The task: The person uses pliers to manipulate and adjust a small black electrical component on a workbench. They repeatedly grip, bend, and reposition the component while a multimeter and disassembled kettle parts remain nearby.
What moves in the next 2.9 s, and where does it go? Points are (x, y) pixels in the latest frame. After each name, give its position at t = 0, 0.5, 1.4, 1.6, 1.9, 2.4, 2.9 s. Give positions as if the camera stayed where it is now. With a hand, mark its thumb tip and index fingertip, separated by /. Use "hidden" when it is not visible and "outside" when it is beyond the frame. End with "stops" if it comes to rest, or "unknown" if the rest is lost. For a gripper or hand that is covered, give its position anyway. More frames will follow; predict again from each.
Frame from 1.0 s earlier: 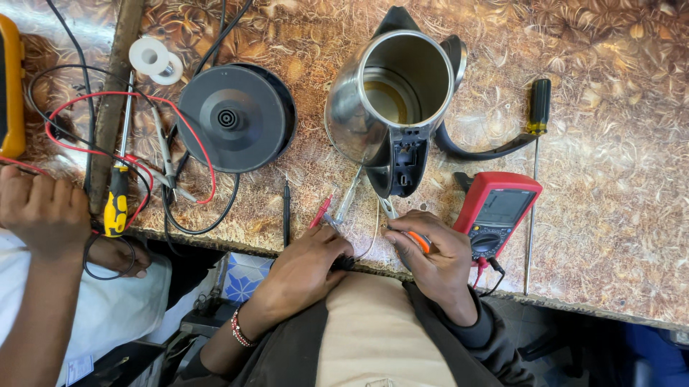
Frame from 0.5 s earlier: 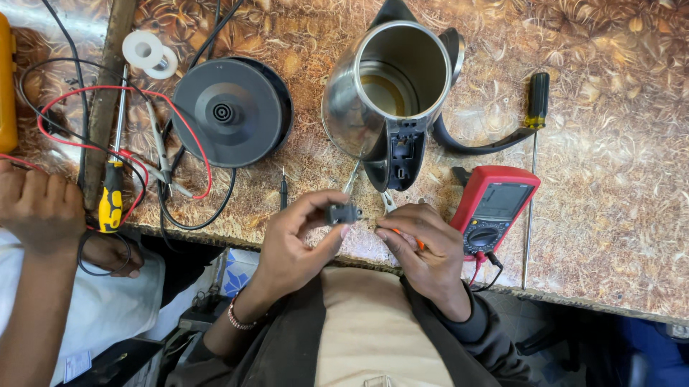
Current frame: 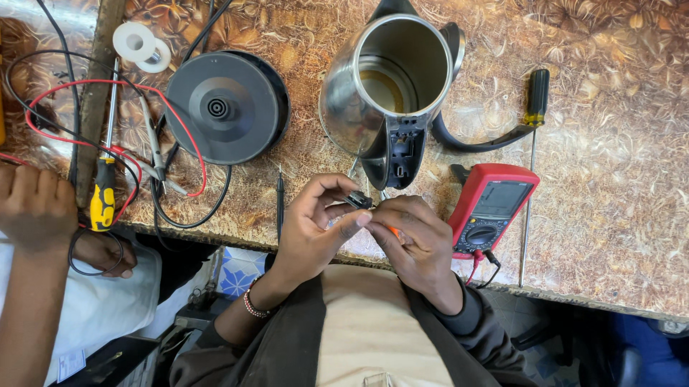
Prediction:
small black electrical switch component: (358, 200) (351, 187) (356, 194) (355, 195) (357, 202) (362, 207) (363, 205)
left hand: (365, 216)/(354, 186) (337, 191)/(352, 159) (356, 203)/(352, 172) (357, 208)/(351, 170) (359, 214)/(359, 183) (364, 217)/(366, 190) (361, 221)/(369, 192)
right hand: (371, 222)/(368, 217) (379, 210)/(387, 203) (381, 207)/(387, 201) (384, 208)/(387, 203) (385, 214)/(386, 206) (387, 218)/(390, 213) (384, 219)/(386, 216)

